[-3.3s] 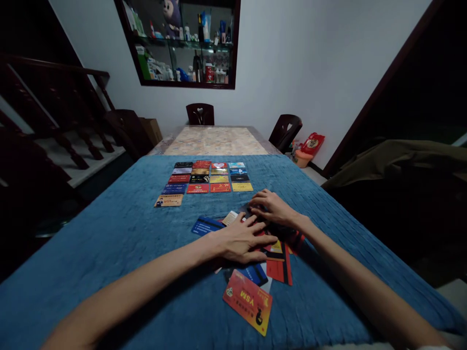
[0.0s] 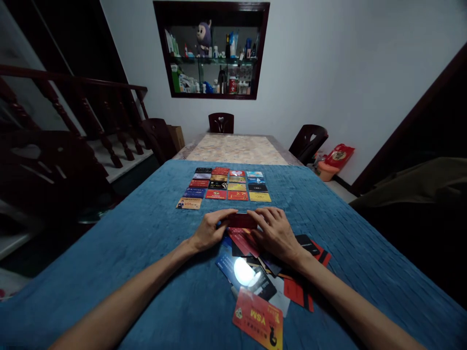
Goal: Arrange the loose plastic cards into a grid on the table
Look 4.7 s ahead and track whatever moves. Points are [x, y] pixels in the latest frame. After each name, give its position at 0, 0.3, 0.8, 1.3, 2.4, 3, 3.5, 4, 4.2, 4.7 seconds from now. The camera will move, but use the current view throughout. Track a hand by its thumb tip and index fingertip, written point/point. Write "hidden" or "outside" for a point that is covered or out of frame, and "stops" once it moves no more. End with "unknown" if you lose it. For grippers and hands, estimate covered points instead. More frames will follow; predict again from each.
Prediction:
red plastic card: [242, 221] [242, 217] [240, 207] [230, 193] [220, 166] [221, 170] stops
left hand: [226, 223]/[239, 212] [228, 218]/[238, 206] [229, 216]/[239, 201] [220, 203]/[228, 187] [214, 171]/[218, 166] [215, 173]/[218, 171] stops
right hand: [252, 226]/[246, 213] [252, 224]/[247, 209] [250, 214]/[246, 200] [240, 202]/[234, 186] [227, 171]/[228, 166] [227, 174]/[227, 171] stops

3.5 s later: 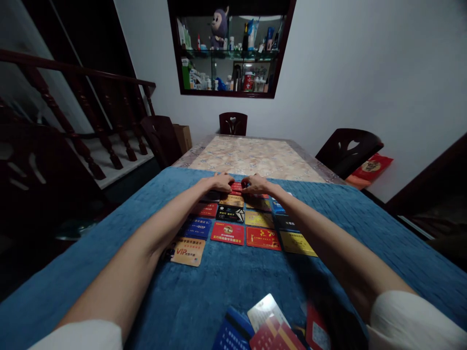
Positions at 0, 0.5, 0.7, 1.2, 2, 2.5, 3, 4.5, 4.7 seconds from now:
left hand: [228, 192]/[233, 187] [227, 193]/[231, 189] [225, 193]/[230, 190] [224, 193]/[231, 190] [225, 185]/[228, 188] [230, 203]/[234, 208] [248, 267]/[256, 276] outside outside
right hand: [243, 192]/[243, 189] [240, 193]/[239, 189] [242, 195]/[239, 190] [243, 194]/[240, 191] [249, 187]/[245, 187] [257, 198]/[255, 201] [275, 244]/[274, 247] outside outside

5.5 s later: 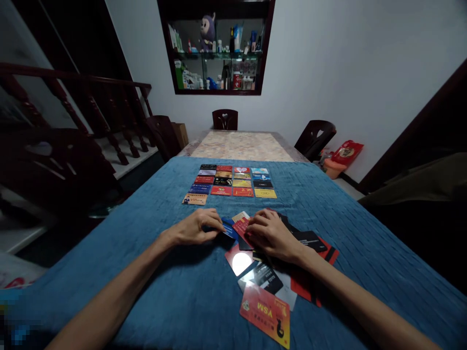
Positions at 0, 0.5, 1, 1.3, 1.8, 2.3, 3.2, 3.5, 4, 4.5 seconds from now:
blue plastic card: [227, 230] [225, 212] [223, 207] [225, 205] [225, 210] [224, 209] [225, 210] [224, 209] [208, 193] [199, 184]
left hand: [219, 232]/[228, 237] [216, 208]/[219, 208] [220, 213]/[220, 209] [221, 213]/[218, 210] [216, 210]/[214, 205] [213, 207]/[212, 204] [215, 219]/[223, 198] [214, 217]/[222, 200] [198, 199]/[207, 188] [191, 191]/[198, 184]
right hand: [248, 235]/[245, 235] [231, 219]/[227, 211] [235, 215]/[230, 215] [239, 208]/[233, 208] [240, 208]/[232, 205] [235, 214]/[230, 202] [237, 215]/[233, 203] [236, 216]/[233, 204] [219, 203]/[217, 190] [208, 192]/[209, 184]

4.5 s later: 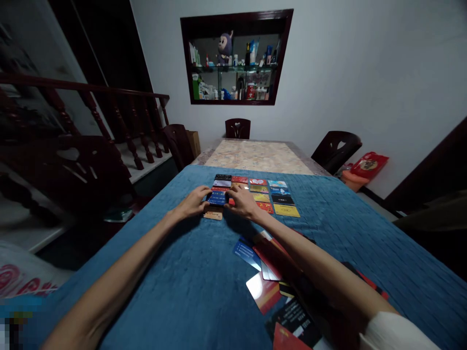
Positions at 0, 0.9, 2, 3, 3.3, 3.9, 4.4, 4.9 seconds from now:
left hand: [207, 203]/[215, 195] [207, 203]/[213, 201] [219, 206]/[224, 205] [269, 259]/[285, 252] [268, 260]/[281, 253] [270, 263]/[277, 257] [264, 263]/[275, 259] unknown
right hand: [225, 205]/[226, 196] [222, 205]/[224, 201] [241, 205]/[239, 204] [283, 247]/[281, 245] [277, 270]/[278, 257] [285, 283]/[278, 260] [289, 286]/[286, 269] [290, 259]/[284, 257]

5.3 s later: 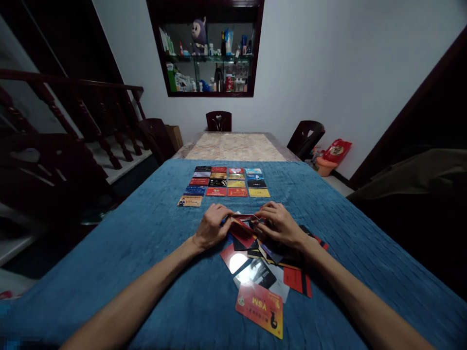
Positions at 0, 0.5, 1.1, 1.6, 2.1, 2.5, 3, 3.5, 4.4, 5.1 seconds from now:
dark red plastic card: [244, 217] [249, 213] [243, 209] [245, 214] [244, 217] [242, 217] [231, 207] [210, 192] [199, 181] [198, 182]
left hand: [231, 217]/[234, 217] [234, 217]/[239, 217] [233, 217]/[238, 218] [229, 217]/[233, 198] [230, 220]/[238, 204] [226, 220]/[234, 204] [218, 215]/[224, 197] [200, 200]/[204, 184] [192, 187]/[197, 181] [194, 186]/[197, 185]
right hand: [256, 224]/[251, 219] [251, 222]/[245, 222] [254, 216]/[249, 215] [258, 217]/[250, 215] [256, 218]/[249, 216] [253, 216]/[247, 210] [241, 214]/[238, 199] [223, 199]/[218, 186] [206, 185]/[206, 181] [205, 184]/[206, 184]

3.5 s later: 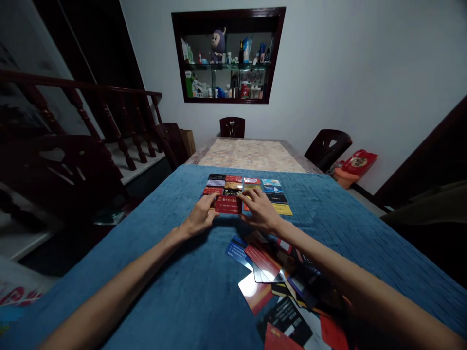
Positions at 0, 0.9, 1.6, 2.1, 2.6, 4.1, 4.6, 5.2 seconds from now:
dark red plastic card: [227, 204] [213, 189] stops
blue plastic card: [240, 253] [240, 253] [240, 253] [240, 253] [240, 253] [235, 256] [229, 248] [230, 236]
left hand: [215, 212]/[221, 195] [206, 195]/[211, 189] [208, 194]/[211, 193] [207, 192]/[209, 191] [211, 198]/[213, 195] [224, 263]/[230, 251] [220, 250]/[223, 250] [219, 235]/[220, 241]
right hand: [240, 213]/[236, 198] [221, 194]/[221, 189] [220, 194]/[220, 193] [222, 194]/[221, 191] [232, 199]/[230, 196] [240, 244]/[237, 243] [232, 255]/[231, 250] [240, 238]/[240, 243]

